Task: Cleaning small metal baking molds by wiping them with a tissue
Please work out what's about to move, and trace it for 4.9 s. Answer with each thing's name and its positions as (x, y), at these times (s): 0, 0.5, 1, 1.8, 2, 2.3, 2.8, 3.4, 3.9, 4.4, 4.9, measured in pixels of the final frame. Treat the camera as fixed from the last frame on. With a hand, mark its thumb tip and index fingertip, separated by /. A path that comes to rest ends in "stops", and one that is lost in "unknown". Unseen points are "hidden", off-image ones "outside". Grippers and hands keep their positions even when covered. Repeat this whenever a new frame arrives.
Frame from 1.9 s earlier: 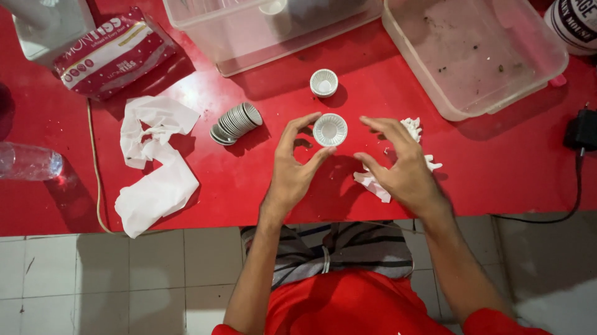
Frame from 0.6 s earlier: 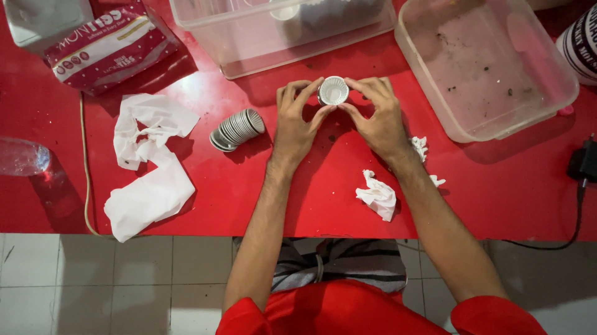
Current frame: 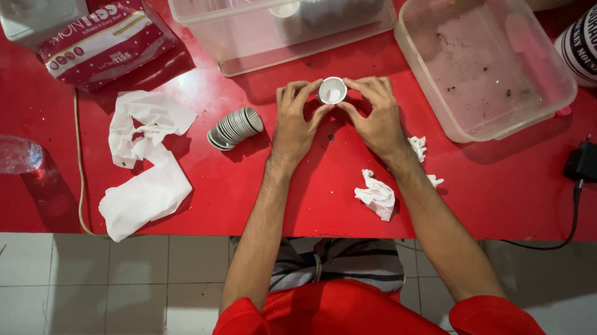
small fluted metal baking mold: (253, 119) (253, 119) (253, 119) (253, 119) (253, 119) (253, 119) (258, 116) (298, 182) (298, 187) (298, 190) (286, 199)
crumpled white tissue: (376, 195) (376, 195) (376, 195) (376, 195) (376, 195) (376, 195) (376, 195) (376, 195) (371, 198) (377, 196) (313, 195)
left hand: (333, 107)/(321, 81) (333, 107)/(319, 80) (333, 108)/(321, 80) (334, 109)/(313, 74) (328, 108)/(311, 75) (275, 133)/(251, 95) (272, 131)/(252, 102) (314, 197)/(287, 165) (316, 202)/(288, 174) (312, 205)/(286, 172) (286, 211)/(298, 180)
right hand: (338, 104)/(343, 80) (336, 105)/(341, 83) (335, 107)/(341, 83) (336, 111)/(342, 77) (334, 112)/(347, 75) (334, 112)/(349, 75) (337, 110)/(352, 76) (370, 113)/(370, 92) (364, 215)/(359, 190) (368, 203)/(378, 180) (305, 208)/(312, 195)

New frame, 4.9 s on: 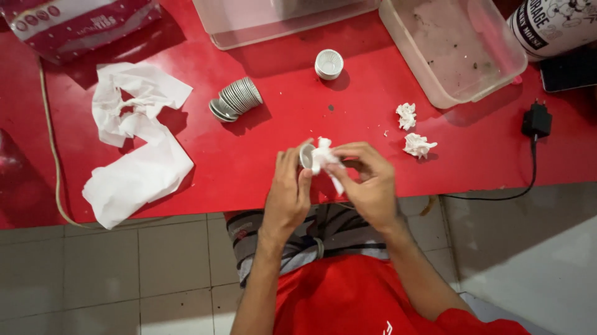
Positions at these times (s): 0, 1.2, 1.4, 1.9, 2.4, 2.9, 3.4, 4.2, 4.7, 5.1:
small fluted metal baking mold: (307, 156) (299, 170) (287, 192) (319, 219) (329, 222) (318, 240) (317, 240) (329, 240) (331, 238) (328, 242)
crumpled white tissue: (325, 158) (314, 175) (296, 195) (331, 217) (338, 202) (338, 201) (337, 200) (338, 202) (343, 221) (336, 211)
left hand: (308, 168)/(313, 141) (298, 170)/(308, 165) (283, 193)/(292, 199) (325, 228)/(317, 201) (341, 237)/(323, 202) (333, 252)/(312, 215) (326, 253)/(312, 214) (341, 259)/(331, 220) (337, 250)/(330, 224) (343, 250)/(331, 221)
right hand: (323, 166)/(330, 153) (303, 181)/(305, 172) (298, 205)/(289, 208) (322, 216)/(325, 212) (335, 204)/(328, 195) (332, 206)/(331, 204) (333, 211)/(331, 207) (333, 213)/(334, 205) (335, 209)/(320, 200) (334, 229)/(338, 235)

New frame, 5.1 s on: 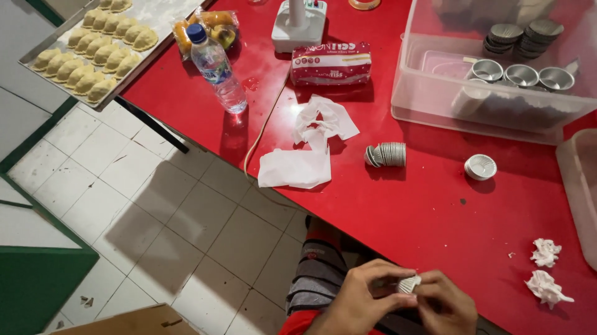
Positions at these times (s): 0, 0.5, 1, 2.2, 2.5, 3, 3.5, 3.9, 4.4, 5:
small fluted metal baking mold: (407, 286) (402, 284) (396, 276) (398, 276) (406, 278) (407, 275) (415, 277) (415, 275) (414, 275) (411, 261)
crumpled white tissue: (416, 281) (410, 284) (406, 273) (407, 274) (404, 304) (412, 284) (417, 289) (424, 264) (421, 275) (432, 271)
left hand: (416, 302)/(417, 274) (408, 290)/(411, 274) (404, 286)/(403, 266) (405, 288)/(404, 266) (405, 294)/(409, 277) (407, 285)/(409, 265) (416, 283)/(419, 261) (417, 285)/(419, 259) (411, 270)/(418, 255) (406, 272)/(412, 233)
right hand: (409, 291)/(410, 297) (408, 294)/(398, 293) (406, 291)/(395, 288) (404, 287)/(397, 286) (399, 279)/(388, 267) (417, 289)/(405, 284) (412, 287)/(411, 270) (415, 278)/(420, 268) (424, 282)/(417, 272) (425, 275)/(431, 265)

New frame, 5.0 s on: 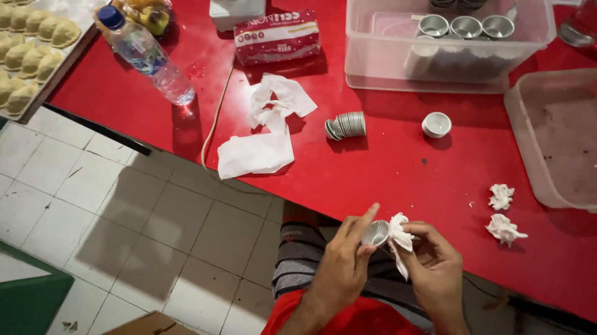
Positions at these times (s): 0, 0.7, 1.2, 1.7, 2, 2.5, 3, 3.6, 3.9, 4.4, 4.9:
small fluted metal baking mold: (376, 234) (366, 244) (372, 236) (361, 235) (370, 240) (369, 236) (363, 234) (378, 227) (389, 216) (383, 205) (383, 204)
crumpled white tissue: (400, 237) (374, 250) (383, 229) (432, 220) (422, 238) (399, 227) (387, 245) (400, 234) (404, 216) (407, 215) (411, 210)
left hand: (370, 245)/(375, 204) (366, 235)/(376, 228) (369, 238)/(380, 228) (348, 230)/(374, 231) (353, 230)/(382, 232) (355, 222)/(377, 225) (346, 219)/(369, 225) (367, 219)/(388, 216) (402, 233)/(392, 205) (385, 223)/(382, 201) (381, 214)/(385, 206)
right hand: (394, 242)/(399, 232) (378, 252)/(370, 255) (381, 241)/(383, 232) (425, 227)/(432, 222) (417, 248)/(428, 243) (393, 231)/(396, 236) (384, 258)/(381, 251) (397, 231)/(397, 227) (403, 212)/(405, 207) (401, 219)/(401, 212) (405, 214)/(406, 209)

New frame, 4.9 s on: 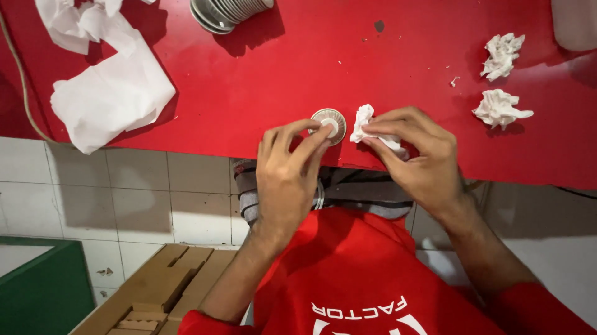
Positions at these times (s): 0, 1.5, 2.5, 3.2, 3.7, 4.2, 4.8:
small fluted metal baking mold: (327, 127) (326, 125) (339, 121) (362, 239) (370, 247) (340, 231) (334, 215)
crumpled white tissue: (368, 128) (349, 134) (395, 152) (396, 220) (400, 228) (354, 238) (348, 223)
left hand: (327, 142)/(330, 129) (326, 143)/(329, 128) (344, 137)/(342, 107) (340, 288)/(376, 212) (359, 302)/(380, 221) (338, 265)/(334, 196) (335, 246)/(326, 180)
right hand: (361, 136)/(361, 129) (346, 143)/(342, 139) (386, 152)/(389, 144) (387, 218)/(387, 196) (390, 221)/(377, 207) (359, 256)/(338, 261) (352, 241)/(337, 240)

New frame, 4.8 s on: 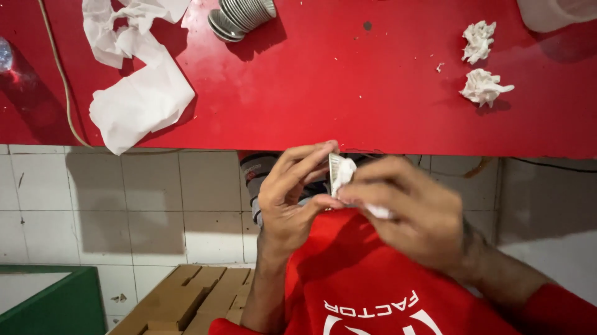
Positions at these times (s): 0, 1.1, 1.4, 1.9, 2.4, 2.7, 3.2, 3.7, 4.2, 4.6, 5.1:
small fluted metal baking mold: (338, 176) (355, 181) (355, 176) (340, 173) (348, 176) (339, 173) (341, 170) (331, 166) (333, 173) (329, 170) (326, 173)
crumpled white tissue: (350, 179) (373, 166) (376, 159) (351, 188) (355, 163) (353, 169) (352, 162) (348, 169) (361, 143) (367, 158) (366, 152)
left hand: (340, 203)/(328, 147) (359, 217)/(345, 154) (360, 207)/(346, 149) (347, 199)/(332, 144) (358, 203)/(343, 149) (350, 197)/(334, 147) (349, 199)/(336, 145) (332, 196)/(326, 143) (334, 195)/(320, 151) (321, 194)/(320, 149) (310, 193)/(325, 149)
right hand: (354, 196)/(341, 193) (379, 180)/(374, 170) (380, 174)/(378, 165) (356, 215)/(346, 202) (366, 169)/(356, 166) (373, 176)/(354, 179) (370, 175)/(351, 174) (360, 186)/(345, 181) (375, 151)/(360, 146) (380, 166)/(367, 169) (369, 156)/(368, 155)

